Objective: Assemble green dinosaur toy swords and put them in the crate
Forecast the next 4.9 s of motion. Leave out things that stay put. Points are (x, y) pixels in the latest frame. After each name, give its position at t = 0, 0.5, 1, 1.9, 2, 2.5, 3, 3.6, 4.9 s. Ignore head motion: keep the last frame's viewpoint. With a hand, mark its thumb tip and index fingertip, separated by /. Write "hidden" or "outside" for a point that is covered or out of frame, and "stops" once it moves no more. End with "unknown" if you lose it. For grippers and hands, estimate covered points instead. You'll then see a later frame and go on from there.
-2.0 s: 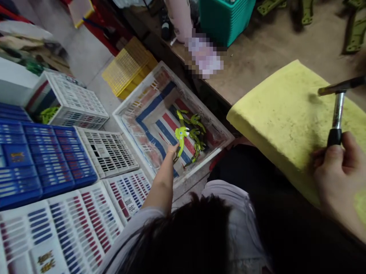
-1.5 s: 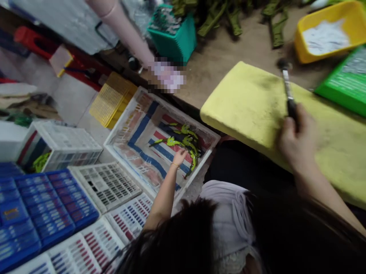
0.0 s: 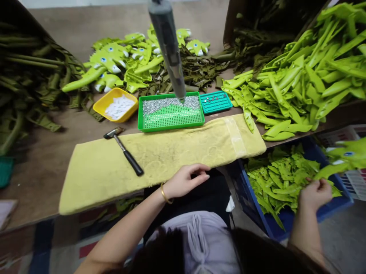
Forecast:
green dinosaur head shell half (hollow): (347, 156) (201, 146) (183, 135) (188, 136) (189, 138) (185, 137) (191, 139) (198, 142) (192, 145)
left hand: (209, 175)/(212, 170) (187, 139)/(184, 132) (178, 135)/(175, 128) (176, 136)/(175, 128) (176, 136)/(175, 127) (177, 137)/(175, 128) (183, 141)/(178, 132) (191, 167)/(190, 150) (136, 151)/(134, 130)
right hand: (308, 170)/(310, 164) (214, 103)/(213, 102) (193, 126)/(193, 127) (212, 96)/(211, 93) (214, 101)/(212, 96) (195, 133)/(194, 126) (207, 134)/(207, 123) (195, 149)/(199, 149) (197, 146)/(199, 143)

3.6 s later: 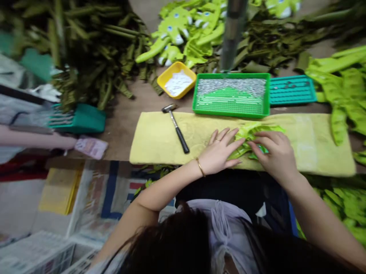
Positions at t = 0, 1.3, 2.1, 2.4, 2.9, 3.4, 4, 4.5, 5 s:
green dinosaur head shell half (hollow): (253, 139) (245, 140) (254, 141) (251, 140) (247, 143) (248, 141) (240, 139) (251, 132) (247, 134)
olive openwork curved blade: hidden (151, 116) (198, 134) (198, 134) (198, 130) (202, 126) (196, 132) stops
left hand: (236, 162)/(240, 145) (204, 135)/(203, 112) (240, 145)/(242, 131) (236, 145)/(241, 133) (236, 144)/(243, 134) (196, 130)/(192, 132) (227, 145)/(225, 138) (236, 139)/(238, 138) (236, 149)/(236, 142)
right hand: (249, 146)/(252, 147) (252, 143)/(255, 140) (258, 142)/(260, 140) (261, 142)/(263, 134) (245, 142)/(244, 136) (248, 142)/(247, 135) (240, 140)/(238, 133) (239, 143)/(237, 141) (242, 148)/(239, 147)

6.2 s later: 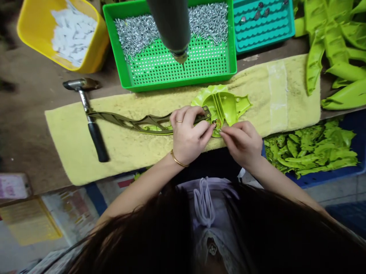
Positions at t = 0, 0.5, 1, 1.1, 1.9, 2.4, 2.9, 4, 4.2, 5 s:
green dinosaur head shell half (hollow): (220, 107) (220, 107) (219, 106) (217, 101) (202, 109) (201, 113) hidden hidden hidden hidden
olive openwork curved blade: (148, 122) (147, 123) (145, 124) (141, 121) (127, 119) (126, 121) (101, 129) (129, 116) (129, 115) (9, 116)
left hand: (213, 126)/(207, 131) (216, 125)/(207, 130) (216, 124)/(207, 131) (212, 122)/(203, 130) (189, 129)/(191, 126) (187, 132)/(191, 127) (228, 116)/(219, 93) (147, 141)/(147, 138) (145, 141)/(145, 138) unknown
right hand: (223, 134)/(221, 131) (220, 134)/(219, 133) (220, 130)/(221, 132) (216, 130)/(217, 132) outside unknown

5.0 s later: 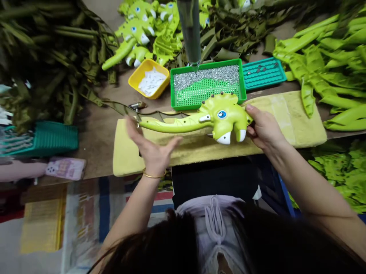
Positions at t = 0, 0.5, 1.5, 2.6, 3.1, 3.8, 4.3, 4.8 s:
olive openwork curved blade: (129, 111) (136, 111) (135, 129) (141, 127) (146, 122) (148, 123) (149, 123) (150, 119)
green dinosaur head shell half with blue eye: (217, 118) (222, 114) (249, 107) (208, 116) (216, 122) stops
olive openwork curved blade: hidden hidden hidden outside outside (231, 94) (346, 100) (345, 86)
right hand: (245, 103)/(246, 118) (251, 102)/(252, 118) (209, 129)/(203, 115) outside (298, 89)/(308, 65) (238, 114)/(236, 109) (281, 118)/(241, 108) (274, 107)/(235, 109)

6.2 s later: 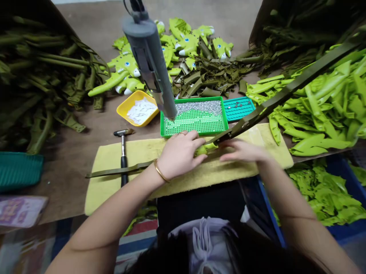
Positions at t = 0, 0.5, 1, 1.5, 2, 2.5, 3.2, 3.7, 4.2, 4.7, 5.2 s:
olive openwork curved blade: (130, 169) (121, 168) (116, 178) (113, 179) (122, 186) (150, 163) (154, 169) (157, 177) (151, 179) (152, 178) (142, 172)
green dinosaur head shell half with blue eye: (202, 149) (202, 144) (202, 140) (200, 138) (203, 157) (203, 161) (202, 166) (205, 172) (201, 174) (186, 162) (186, 160)
olive openwork curved blade: (277, 99) (263, 96) (251, 84) (258, 89) (281, 108) (280, 106) (248, 112) (252, 114) (251, 115) (249, 110) (246, 118)
short olive grip piece: hidden (221, 76) (240, 135) (219, 137) (223, 155) (224, 155) (218, 147) (221, 154) (218, 157) (217, 151) (217, 146)
green leaf-shaped cover (hollow half): hidden hidden hidden hidden hidden hidden (265, 148) (245, 133) (241, 134) (239, 127) (235, 133)
left hand: (206, 154)/(204, 142) (206, 152)/(205, 140) (211, 145)/(208, 134) (212, 146)/(210, 135) (221, 172)/(213, 150) (234, 151)/(223, 148) (236, 136)/(223, 136) (237, 145)/(226, 128) (231, 147)/(228, 131) (226, 148)/(227, 130) (230, 147)/(222, 140)
right hand: (219, 144)/(220, 138) (222, 82)/(224, 79) (249, 138)/(245, 129) (217, 141)/(218, 126) (210, 159)/(214, 152) (226, 153)/(224, 150) (263, 153)/(259, 146) (260, 123)/(245, 121) (252, 122)/(236, 123) (226, 142)/(224, 142) (282, 94)/(274, 95)

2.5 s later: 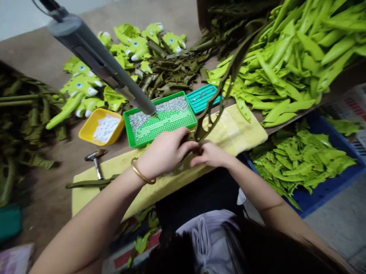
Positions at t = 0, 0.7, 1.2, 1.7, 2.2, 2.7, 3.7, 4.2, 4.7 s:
olive openwork curved blade: (96, 183) (100, 188) (108, 195) (107, 198) (106, 197) (97, 194) (105, 187) (109, 186) (114, 183)
green dinosaur head shell half with blue eye: (168, 161) (169, 167) (174, 172) (173, 175) (151, 168) (153, 166) (160, 176) (158, 179) (155, 171)
olive openwork curved blade: (226, 84) (202, 98) (207, 100) (209, 101) (205, 96) (206, 105) (203, 116) (205, 112) (210, 113)
short olive grip piece: (192, 148) (183, 143) (189, 148) (189, 152) (187, 146) (186, 141) (180, 158) (178, 161) hidden
green leaf-shaped cover (hollow half): hidden (232, 129) (210, 120) (207, 123) (201, 116) (201, 123) hidden hidden hidden
left hand: (197, 142)/(189, 142) (196, 127)/(188, 130) (200, 135)/(190, 121) (198, 138)/(194, 123) (193, 141)/(190, 123) (196, 139)/(192, 134) (194, 136)/(196, 142) (197, 146)/(194, 144) (200, 151)/(193, 146)
right hand: (190, 147)/(193, 143) (230, 135)/(227, 129) (218, 106)/(208, 108) (211, 108)/(198, 113) (193, 135)/(194, 135) (236, 71)/(231, 73) (205, 140)/(195, 133) (198, 138)/(195, 127) (201, 139)/(202, 143)

